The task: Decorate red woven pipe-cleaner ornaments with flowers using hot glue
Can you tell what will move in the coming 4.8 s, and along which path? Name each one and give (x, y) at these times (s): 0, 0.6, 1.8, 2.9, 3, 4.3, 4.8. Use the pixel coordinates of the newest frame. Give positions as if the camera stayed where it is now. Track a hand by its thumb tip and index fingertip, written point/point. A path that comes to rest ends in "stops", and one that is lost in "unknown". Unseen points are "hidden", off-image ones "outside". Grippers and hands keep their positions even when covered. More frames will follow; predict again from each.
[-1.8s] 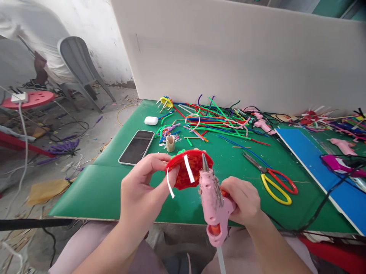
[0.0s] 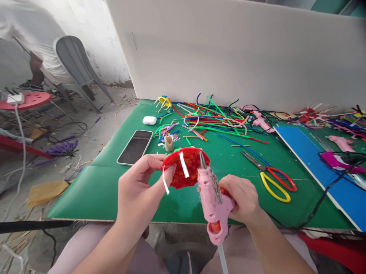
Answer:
red woven pipe-cleaner ornament: (185, 167) (183, 167) (110, 134) (98, 135) (104, 135) (189, 176) (190, 177)
pink hot glue gun: (213, 200) (224, 206) (220, 161) stops
short white strip: hidden hidden hidden hidden (161, 159) (213, 182) (213, 181)
left hand: (174, 168)/(168, 171) (171, 166)/(168, 165) (100, 137)/(96, 143) (84, 139)/(80, 149) (91, 139)/(87, 149) (178, 181)/(170, 190) (177, 182)/(173, 187)
right hand: (217, 196)/(219, 194) (218, 200)/(223, 199) (219, 165)/(221, 154) (156, 156)/(157, 157) (158, 155)/(159, 154) (213, 183)/(213, 190) (212, 183)/(212, 189)

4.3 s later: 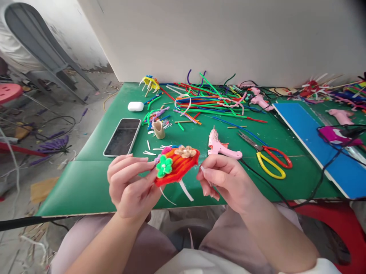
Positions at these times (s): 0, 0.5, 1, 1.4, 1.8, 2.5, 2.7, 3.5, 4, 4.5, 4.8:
left hand: (164, 171)/(155, 182) (164, 172)/(158, 179) (164, 172)/(158, 178) (163, 172)/(157, 178) (165, 172)/(157, 178) (162, 170)/(158, 179) (165, 170)/(160, 178) (169, 169)/(161, 175) (169, 169)/(161, 176) (167, 169)/(162, 176) (167, 169)/(162, 173)
right hand: (202, 172)/(202, 179) (202, 171)/(202, 178) (203, 170)/(203, 176) (201, 170)/(202, 174) (201, 169)/(202, 174) (201, 168)/(200, 174) (201, 168)/(200, 174) (201, 168)/(200, 170) (200, 170)/(202, 171) stops

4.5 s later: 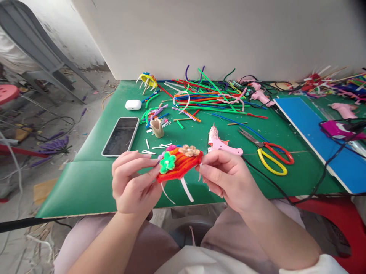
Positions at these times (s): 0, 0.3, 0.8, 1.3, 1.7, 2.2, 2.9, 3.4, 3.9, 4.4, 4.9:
short white strip: (200, 173) (201, 174) (201, 174) (202, 174) (201, 173) (201, 175) (199, 175) (201, 180) stops
left hand: (165, 168)/(159, 175) (165, 169)/(160, 173) (165, 169)/(159, 174) (165, 169)/(160, 175) (165, 168)/(159, 176) (163, 168)/(158, 175) (160, 168)/(155, 174) (159, 166)/(154, 173) (160, 167)/(155, 176) stops
right hand: (199, 168)/(202, 171) (200, 169)/(203, 171) (199, 169)/(203, 172) (199, 168)/(203, 174) (199, 166)/(202, 171) (198, 169)/(200, 174) (198, 169)/(197, 178) (198, 174)/(199, 184) (200, 171)/(202, 183) (200, 173)/(202, 181) (199, 172)/(200, 180)

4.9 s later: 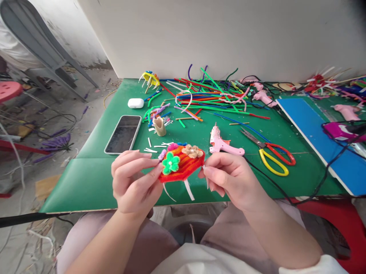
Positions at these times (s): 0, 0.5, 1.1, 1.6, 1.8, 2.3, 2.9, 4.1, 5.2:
red woven pipe-cleaner ornament: (181, 163) (181, 164) (181, 163) (181, 163) (181, 163) (181, 163) (178, 157) (180, 152) (40, 129)
short white strip: (206, 177) (206, 177) (206, 177) (206, 177) (206, 177) (206, 177) (204, 172) (203, 166) hidden
left hand: (162, 167)/(161, 174) (162, 167)/(162, 173) (166, 170)/(160, 176) (166, 169)/(161, 175) (166, 171)/(161, 176) (165, 169)/(163, 174) (168, 165)/(161, 166) (168, 158)/(163, 161) (19, 132)/(17, 139)
right hand: (203, 170)/(204, 178) (204, 169)/(205, 177) (202, 169)/(202, 178) (203, 169)/(203, 177) (202, 169)/(202, 178) (201, 169)/(202, 177) (204, 163)/(203, 174) (206, 158)/(197, 172) (101, 156)/(105, 148)

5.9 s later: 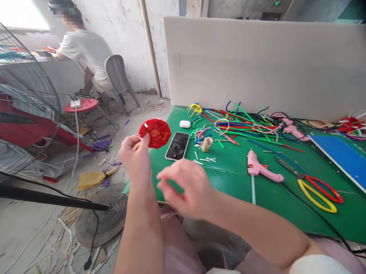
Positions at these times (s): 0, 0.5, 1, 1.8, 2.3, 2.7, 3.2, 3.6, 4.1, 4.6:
red woven pipe-cleaner ornament: (155, 133) (163, 134) (231, 156) (265, 186) (266, 188) (266, 190) (265, 190) (267, 190) (268, 187) (259, 185)
short white strip: hidden hidden (252, 149) (308, 192) (311, 193) (310, 194) (310, 194) (311, 194) (307, 196) (273, 170)
left hand: (149, 135)/(144, 138) (158, 135)/(153, 138) (219, 156)/(216, 160) (250, 189)/(256, 191) (251, 193)/(259, 193) (251, 195)/(261, 198) (247, 196)/(260, 197) (250, 193)/(262, 197) (254, 190)/(262, 192) (251, 175)/(238, 179)

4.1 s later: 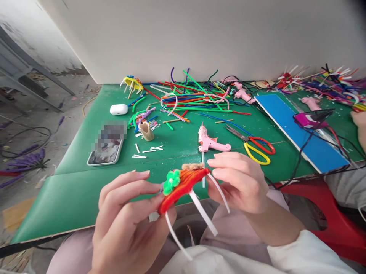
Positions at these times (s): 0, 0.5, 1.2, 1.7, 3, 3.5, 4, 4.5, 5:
red woven pipe-cleaner ornament: (183, 186) (182, 181) (185, 185) (185, 185) (185, 184) (182, 179) stops
short white strip: (220, 191) (199, 155) (200, 158) (200, 158) hidden (200, 164) (211, 170) (212, 173) (207, 172)
left hand: (167, 197)/(164, 205) (170, 171)/(157, 180) (176, 173)/(169, 174) (174, 173)/(170, 172) (175, 172)/(168, 174) (173, 173)/(162, 185) (172, 181)/(166, 189) (171, 182)/(166, 193) (169, 179)/(163, 190)
right hand: (208, 179)/(213, 176) (226, 159)/(234, 158) (214, 169)/(226, 168) (213, 171)/(224, 169) (212, 172)/(220, 172) (201, 165)/(203, 159) (200, 164)/(199, 162) (202, 164)/(201, 166) (200, 163)/(201, 159)

